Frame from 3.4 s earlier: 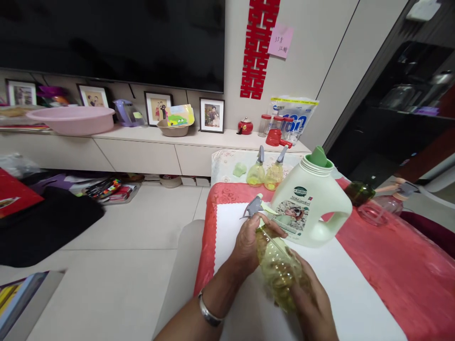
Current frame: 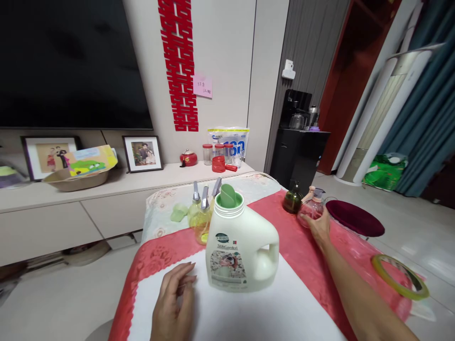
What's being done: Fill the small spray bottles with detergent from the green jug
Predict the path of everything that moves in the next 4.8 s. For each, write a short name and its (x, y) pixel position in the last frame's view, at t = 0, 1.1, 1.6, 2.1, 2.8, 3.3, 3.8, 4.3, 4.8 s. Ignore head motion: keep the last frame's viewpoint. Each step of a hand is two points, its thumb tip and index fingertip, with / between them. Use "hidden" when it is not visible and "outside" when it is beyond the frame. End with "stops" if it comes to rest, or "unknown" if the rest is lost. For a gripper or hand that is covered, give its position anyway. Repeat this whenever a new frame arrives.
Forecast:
pink spray bottle: (310, 212) hidden outside outside outside outside (311, 320) (276, 208) (266, 192)
grey and pink trigger spray head: (316, 192) hidden outside outside outside (137, 287) (157, 287) (159, 285) (156, 289)
left hand: (193, 282)/(192, 269) outside outside outside outside/(171, 314) (155, 281)/(151, 284) (174, 281)/(176, 280) (179, 283)/(182, 280) (178, 285)/(181, 281)

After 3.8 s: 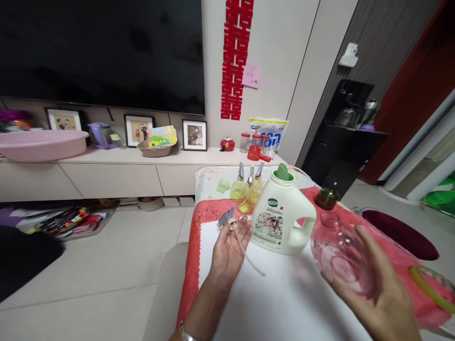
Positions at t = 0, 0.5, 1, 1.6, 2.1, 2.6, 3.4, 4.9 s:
pink spray bottle: (343, 256) (327, 182) (319, 171) (315, 161) (313, 153) (337, 184) (299, 289) (270, 290)
grey and pink trigger spray head: (228, 219) (230, 219) (229, 220) (229, 221) (230, 222) (228, 220) (226, 221) (240, 227)
left hand: (233, 222)/(236, 221) (235, 225)/(238, 223) (235, 226)/(238, 223) (234, 226)/(238, 224) (234, 227)/(238, 224) (233, 226)/(237, 223) (235, 224)/(239, 223) (244, 232)/(256, 238)
right hand: (331, 268)/(357, 229) (324, 192)/(329, 159) (323, 178)/(307, 156) (323, 162)/(297, 156) (316, 155)/(290, 155) (335, 205)/(332, 163) (299, 309)/(297, 264) (279, 264)/(258, 268)

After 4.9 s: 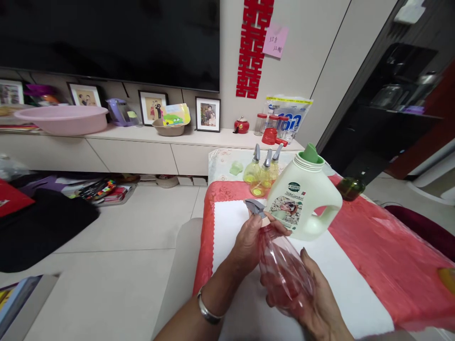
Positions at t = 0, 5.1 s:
grey and pink trigger spray head: (256, 208) (290, 156)
dark green pump bottle: (350, 189) (301, 303)
black pump head with tube: (362, 175) (280, 235)
left hand: (260, 213)/(272, 220) (284, 253)/(297, 245)
right hand: (295, 248)/(270, 249) (334, 300)/(281, 277)

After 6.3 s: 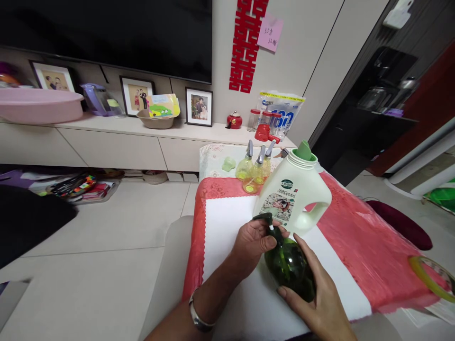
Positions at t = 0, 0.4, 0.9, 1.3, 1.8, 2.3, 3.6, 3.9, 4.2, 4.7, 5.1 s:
dark green pump bottle: (289, 268) (291, 267) (327, 286) (357, 256) (373, 177) (347, 154) (337, 128) (340, 127) (350, 148) (323, 255) (309, 256)
black pump head with tube: (268, 224) (247, 211) (241, 209) (245, 212) (248, 213) (249, 214) (249, 215) (250, 215) (250, 215) (238, 209) (247, 212)
left hand: (279, 239)/(279, 225) (254, 213)/(249, 208) (235, 204)/(244, 205) (237, 207)/(248, 209) (244, 208)/(252, 210) (245, 208)/(252, 212) (246, 210)/(253, 213) (247, 210)/(254, 212) (246, 210)/(253, 212) (235, 205)/(240, 204) (245, 206)/(248, 206)
right hand: (283, 278)/(297, 236) (285, 276)/(300, 240) (316, 294)/(335, 256) (343, 264)/(375, 227) (357, 188)/(388, 146) (344, 166)/(344, 129) (359, 125)/(315, 126) (361, 126)/(316, 124) (346, 157)/(342, 122) (327, 269)/(319, 230) (307, 268)/(307, 231)

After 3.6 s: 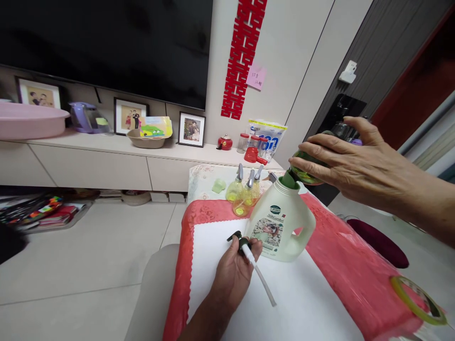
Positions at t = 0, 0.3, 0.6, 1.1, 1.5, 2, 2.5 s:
dark green pump bottle: (313, 166) (315, 163) (325, 180) (314, 284) (301, 286) (280, 277) (282, 298)
black pump head with tube: (241, 242) (241, 242) (241, 243) (229, 235) (238, 239) (250, 246) (251, 248)
left hand: (238, 237)/(244, 240) (238, 236)/(246, 239) (237, 237)/(245, 239) (226, 232)/(232, 230) (237, 233)/(239, 233) (252, 244)/(254, 239) (253, 245)/(257, 246)
right hand: (328, 165)/(296, 162) (331, 164)/(297, 160) (323, 188)/(317, 158) (318, 300)/(308, 256) (300, 300)/(297, 258) (276, 290)/(278, 253) (293, 273)/(274, 264)

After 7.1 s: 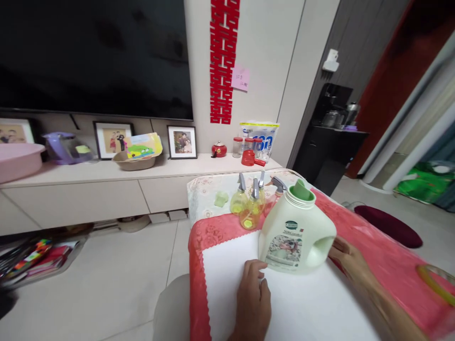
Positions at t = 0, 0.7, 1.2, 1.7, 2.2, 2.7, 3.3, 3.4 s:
left hand: (260, 285)/(267, 271) (268, 277)/(268, 273) (254, 316)/outside (257, 294)/outside (262, 293)/outside (267, 296)/outside (260, 275)/(267, 291) (255, 253)/(250, 241)
right hand: (325, 235)/(322, 235) (323, 288)/(309, 289) (337, 332)/outside (324, 307)/outside (320, 303)/outside (316, 302)/(309, 340) (322, 293)/(321, 324) (337, 284)/(330, 314)

